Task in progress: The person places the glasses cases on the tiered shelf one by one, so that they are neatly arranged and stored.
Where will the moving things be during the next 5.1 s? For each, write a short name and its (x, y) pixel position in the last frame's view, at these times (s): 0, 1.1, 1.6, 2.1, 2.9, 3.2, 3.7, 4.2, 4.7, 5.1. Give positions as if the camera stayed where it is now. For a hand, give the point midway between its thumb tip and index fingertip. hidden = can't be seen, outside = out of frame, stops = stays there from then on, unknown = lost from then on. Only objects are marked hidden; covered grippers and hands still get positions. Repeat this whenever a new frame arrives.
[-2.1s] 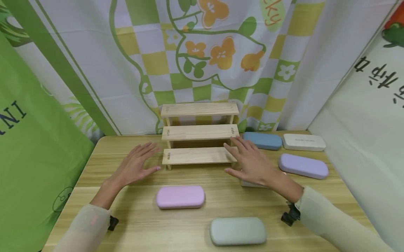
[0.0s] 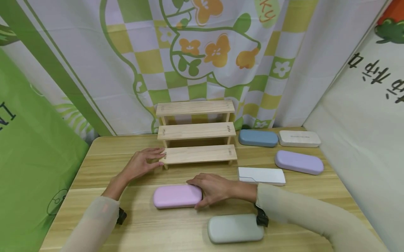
pink glasses case: (178, 196) (178, 194) (181, 195) (183, 183) (182, 155) (183, 142) (183, 126) (179, 115) (177, 108) (174, 106)
right hand: (194, 194) (194, 191) (197, 190) (199, 179) (200, 153) (201, 142) (200, 127) (195, 117) (192, 109) (191, 107)

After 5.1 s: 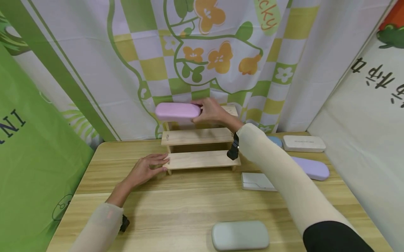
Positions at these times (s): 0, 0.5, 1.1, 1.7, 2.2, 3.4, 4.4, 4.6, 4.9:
right hand: (194, 112) (192, 110) (190, 108) (190, 108) (196, 110) (213, 138) (232, 181) (234, 191) (239, 201)

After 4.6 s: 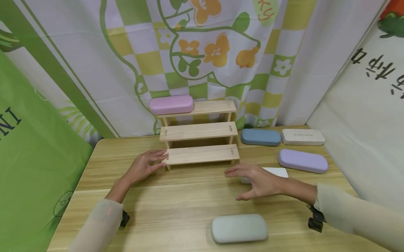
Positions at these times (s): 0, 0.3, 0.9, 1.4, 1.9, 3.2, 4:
gray-green glasses case: (239, 228) (239, 228) (239, 228) (239, 228) (239, 228) (236, 215) (231, 195)
right hand: (233, 186) (237, 196) (246, 214) (249, 222) (249, 224) (245, 210) (241, 191)

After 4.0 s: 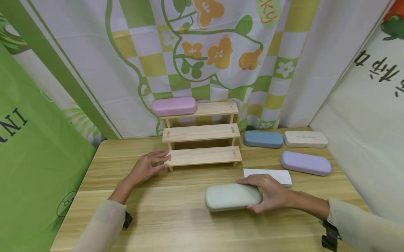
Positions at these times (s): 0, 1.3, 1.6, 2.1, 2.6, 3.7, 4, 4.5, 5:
gray-green glasses case: (234, 197) (229, 173) (229, 167) (229, 159) (229, 149) (226, 121) (225, 116) (225, 108) (223, 106)
right hand: (244, 193) (241, 171) (241, 165) (240, 158) (239, 148) (237, 121) (236, 116) (234, 111) (233, 107)

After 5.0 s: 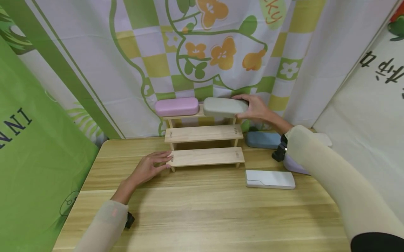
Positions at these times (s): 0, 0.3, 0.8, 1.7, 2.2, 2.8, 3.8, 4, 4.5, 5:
right hand: (236, 108) (236, 106) (235, 105) (235, 104) (238, 114) (246, 132) (265, 162) (269, 166) (275, 174) (277, 179)

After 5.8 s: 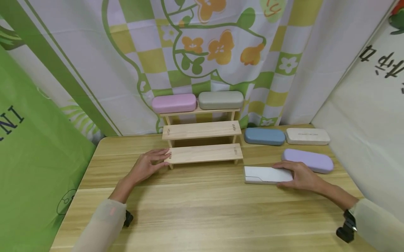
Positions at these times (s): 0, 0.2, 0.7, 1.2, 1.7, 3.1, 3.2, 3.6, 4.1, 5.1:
white rectangular flap glasses case: (268, 175) (268, 175) (269, 177) (267, 177) (263, 172) (240, 153) (238, 152) (231, 148) (220, 142) (197, 135)
right hand: (277, 175) (277, 175) (277, 176) (275, 177) (272, 171) (250, 152) (248, 152) (241, 148) (230, 143) (208, 134)

